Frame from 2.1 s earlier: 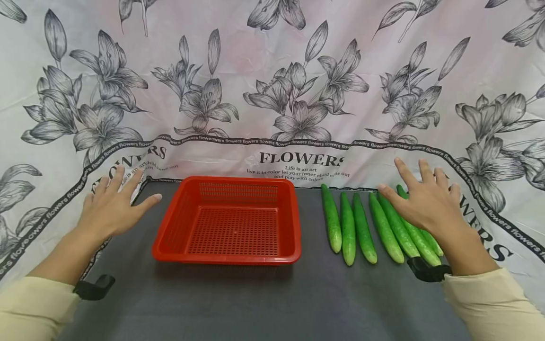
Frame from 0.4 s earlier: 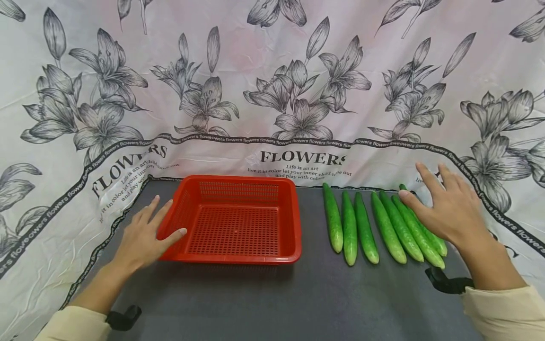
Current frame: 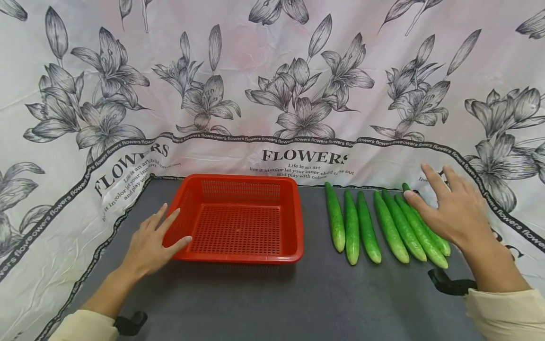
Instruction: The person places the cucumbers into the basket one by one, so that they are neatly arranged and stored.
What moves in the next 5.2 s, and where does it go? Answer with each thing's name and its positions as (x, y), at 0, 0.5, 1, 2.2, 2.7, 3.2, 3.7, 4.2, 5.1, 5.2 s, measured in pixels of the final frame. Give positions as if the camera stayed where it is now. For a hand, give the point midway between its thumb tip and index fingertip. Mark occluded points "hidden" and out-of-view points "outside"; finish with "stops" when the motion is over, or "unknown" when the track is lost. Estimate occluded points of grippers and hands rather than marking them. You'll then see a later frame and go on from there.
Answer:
green cucumber: (427, 224) (427, 224) (427, 224) (427, 224) (427, 224) (427, 224) (427, 224) (423, 211) stops
left hand: (191, 223) (193, 231) (192, 233) stops
right hand: (420, 178) (426, 181) (431, 185) (439, 197) (442, 200) (444, 205) (443, 212) (437, 216) (435, 222) (435, 222)

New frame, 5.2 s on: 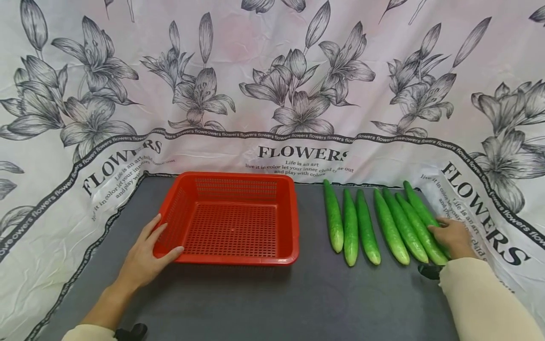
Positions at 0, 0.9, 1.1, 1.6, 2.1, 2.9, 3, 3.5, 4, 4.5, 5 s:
green cucumber: (426, 216) (431, 204) (425, 200) (407, 199) (380, 193) (336, 195) (332, 194) (302, 196) (259, 199) (239, 205) (233, 209)
right hand: (437, 221) (442, 207) (439, 205) (421, 203) (400, 199) (361, 201) (357, 200) (330, 200) (292, 202) (266, 206) (254, 207)

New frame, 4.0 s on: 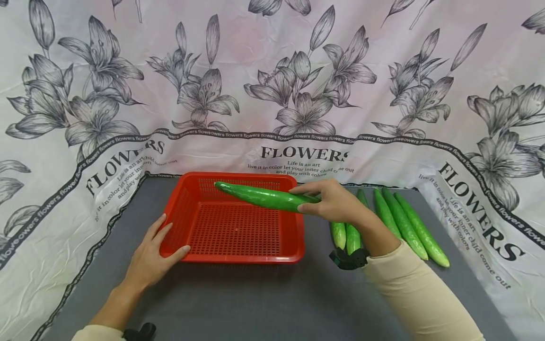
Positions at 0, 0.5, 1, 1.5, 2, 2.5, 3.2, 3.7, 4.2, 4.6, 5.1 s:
green cucumber: (267, 198) (247, 204) (239, 208) (235, 217) (236, 229) (236, 251) stops
right hand: (298, 201) (272, 205) (259, 206) (252, 214) (251, 225) (253, 236) (253, 230) (261, 216) (275, 204) (288, 211) (317, 214)

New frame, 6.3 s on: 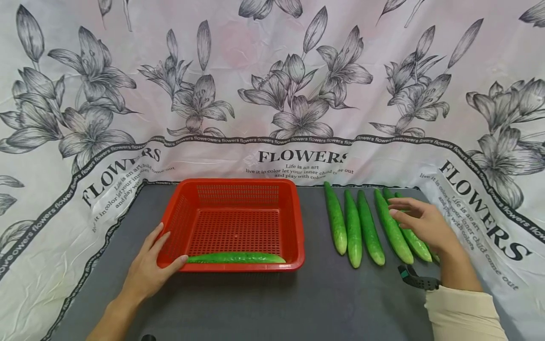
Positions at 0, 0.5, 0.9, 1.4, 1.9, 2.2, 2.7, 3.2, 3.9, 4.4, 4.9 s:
green cucumber: (428, 243) (428, 243) (428, 243) (428, 243) (428, 243) (424, 230) (424, 230) (431, 225) (428, 219) (417, 217) (403, 215)
right hand: (393, 207) (412, 204) (421, 205) (424, 212) (425, 220) (424, 221) (424, 222) (429, 217) (423, 210) (410, 207) (399, 205)

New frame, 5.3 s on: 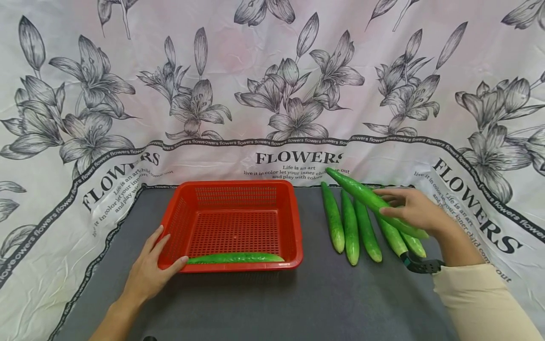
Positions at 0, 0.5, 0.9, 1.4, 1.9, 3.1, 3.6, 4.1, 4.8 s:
green cucumber: (374, 203) (352, 202) (331, 201) (299, 201) (265, 203) (233, 214) (230, 230) (231, 238) (233, 245)
right hand: (378, 200) (357, 200) (338, 199) (309, 201) (277, 203) (242, 213) (240, 228) (241, 236) (241, 234)

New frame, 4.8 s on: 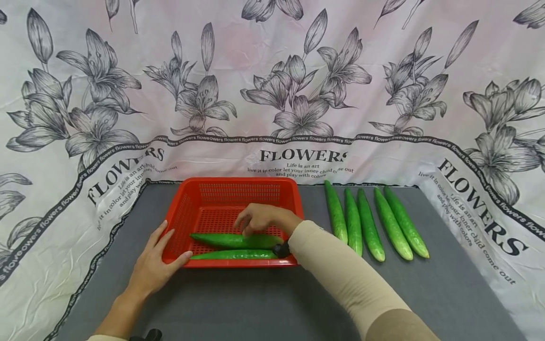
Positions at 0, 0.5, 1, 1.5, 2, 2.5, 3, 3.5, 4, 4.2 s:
right hand: (244, 231) (245, 227) (251, 213) (266, 207) (289, 204) (322, 200) (356, 196) (378, 196) (395, 192) (400, 193)

